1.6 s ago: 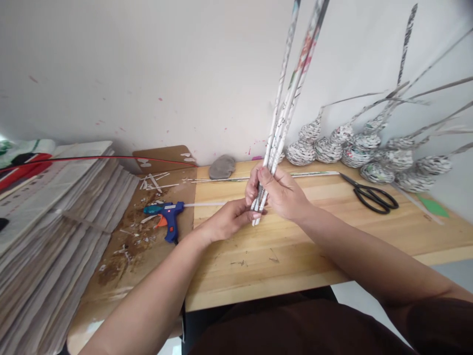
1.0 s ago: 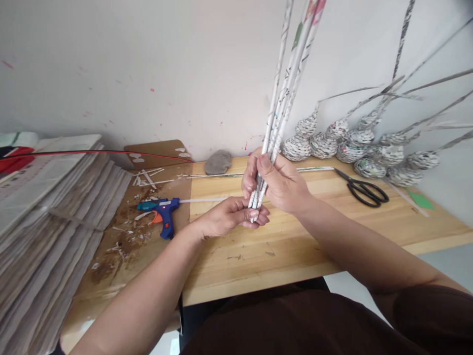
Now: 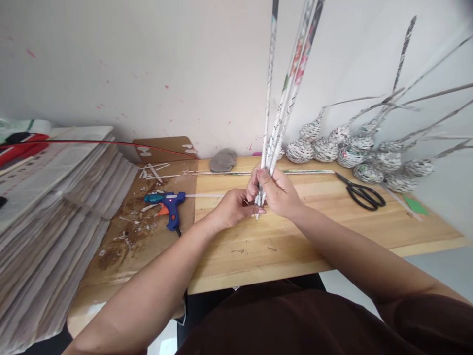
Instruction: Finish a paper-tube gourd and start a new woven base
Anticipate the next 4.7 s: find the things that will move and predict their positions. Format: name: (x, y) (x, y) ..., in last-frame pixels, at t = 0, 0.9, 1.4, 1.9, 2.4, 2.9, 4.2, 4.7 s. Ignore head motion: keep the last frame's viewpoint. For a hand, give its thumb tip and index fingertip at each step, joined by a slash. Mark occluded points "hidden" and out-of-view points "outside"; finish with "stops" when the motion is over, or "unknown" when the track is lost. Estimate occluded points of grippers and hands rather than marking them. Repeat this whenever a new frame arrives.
bundle of rolled newspaper tubes: (285, 99) (307, 82) (297, 66) (360, 175) (374, 201) (374, 171) (263, 191) (259, 203)
left hand: (267, 213)/(258, 211) (261, 208)/(260, 210) (258, 207)/(260, 208) (231, 187)/(234, 190) (225, 185)/(230, 185) (231, 170)/(233, 167) (231, 167)/(233, 169) (243, 176)/(244, 185)
right hand: (259, 170)/(255, 183) (259, 175)/(256, 189) (256, 171)/(253, 187) (293, 173)/(282, 178) (331, 197)/(325, 190) (340, 162)/(328, 161) (248, 177)/(239, 200) (243, 188)/(237, 202)

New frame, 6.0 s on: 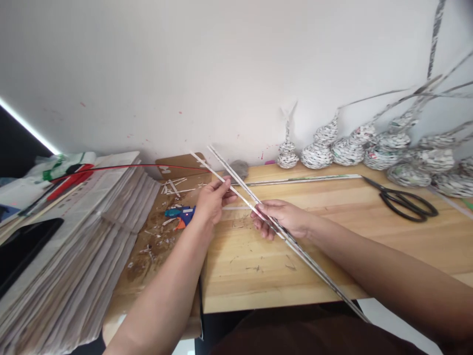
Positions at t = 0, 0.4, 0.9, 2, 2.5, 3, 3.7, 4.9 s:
bundle of rolled newspaper tubes: (270, 219) (274, 211) (277, 198) (264, 201) (262, 201) (262, 202) (265, 200) (262, 203)
left hand: (234, 180)/(233, 180) (233, 181)/(233, 182) (237, 185)/(238, 187) (238, 179)/(243, 177) (231, 176)/(235, 174) (230, 176)/(234, 176) (241, 179)/(246, 178) (232, 183)/(238, 181)
right hand: (255, 205)/(253, 216) (258, 207)/(254, 200) (266, 198)/(257, 191) (256, 202)/(261, 212) (256, 205)/(259, 211) (254, 210)/(261, 213) (254, 212)/(258, 207) (256, 203)/(251, 213)

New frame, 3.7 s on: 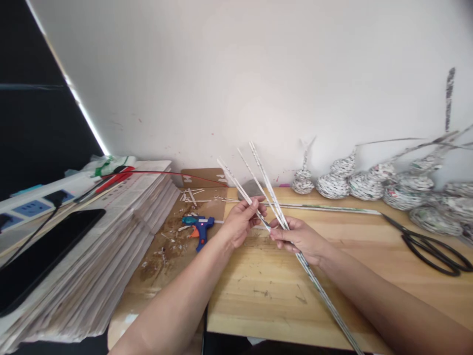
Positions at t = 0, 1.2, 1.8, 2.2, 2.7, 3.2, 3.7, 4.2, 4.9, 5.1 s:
bundle of rolled newspaper tubes: (280, 223) (276, 225) (273, 228) (283, 228) (286, 228) (273, 218) (272, 219) (270, 217) stops
left hand: (259, 200)/(263, 199) (248, 202)/(255, 201) (255, 205)/(260, 207) (246, 200)/(250, 201) (248, 202)/(253, 203) (256, 204)/(259, 205) (261, 206)/(263, 206) (250, 199)/(256, 196) stops
right hand: (269, 233)/(272, 229) (270, 225)/(264, 234) (267, 224)/(262, 242) (271, 229)/(266, 223) (274, 235)/(267, 226) (271, 228)/(274, 235) (271, 225)/(275, 237) (273, 218)/(278, 234) (268, 230)/(273, 238) (267, 229)/(273, 238)

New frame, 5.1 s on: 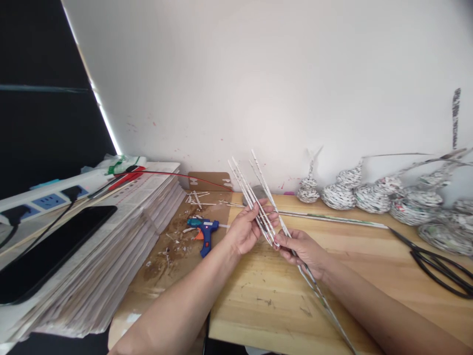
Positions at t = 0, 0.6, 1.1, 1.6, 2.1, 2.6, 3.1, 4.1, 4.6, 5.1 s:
left hand: (258, 205)/(266, 201) (253, 204)/(258, 202) (258, 205)/(265, 200) (260, 206)/(266, 205) (262, 207)/(266, 206) (264, 209)/(269, 207) (262, 210)/(267, 209) (266, 209)/(260, 209) (264, 210)/(262, 209) (255, 206)/(256, 205)
right hand: (273, 236)/(277, 245) (272, 242)/(273, 237) (270, 241)/(276, 245) (268, 241)/(275, 246) (268, 240)/(274, 243) (268, 241)/(273, 247) (269, 239)/(277, 251) (270, 234)/(265, 245) (270, 234)/(261, 247) (282, 223)/(284, 231)

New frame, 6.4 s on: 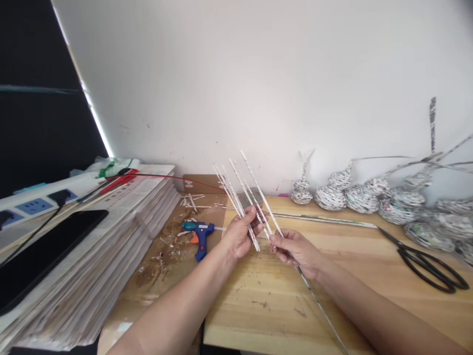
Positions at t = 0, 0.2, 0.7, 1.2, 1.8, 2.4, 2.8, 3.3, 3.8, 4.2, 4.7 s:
bundle of rolled newspaper tubes: (257, 217) (255, 216) (254, 217) (254, 217) (256, 217) (256, 217) (252, 215) (253, 216) (250, 213) stops

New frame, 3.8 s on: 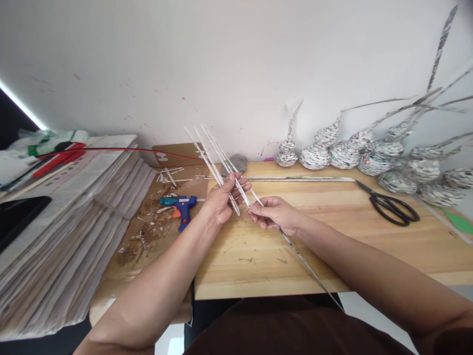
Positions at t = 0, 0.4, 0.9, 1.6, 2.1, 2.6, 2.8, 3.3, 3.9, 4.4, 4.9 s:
bundle of rolled newspaper tubes: (231, 180) (232, 181) (229, 179) (223, 181) (220, 181) (228, 175) stops
left hand: (235, 173)/(239, 175) (235, 175)/(240, 177) (232, 174)/(237, 176) (232, 172)/(233, 175) (226, 172)/(228, 174) (241, 173)/(242, 178) stops
right hand: (248, 207)/(252, 215) (248, 208)/(254, 214) (249, 204)/(251, 211) (252, 195)/(243, 206) (253, 210)/(247, 201) (250, 203)/(253, 216) (249, 203)/(253, 217) (248, 206)/(251, 218) stops

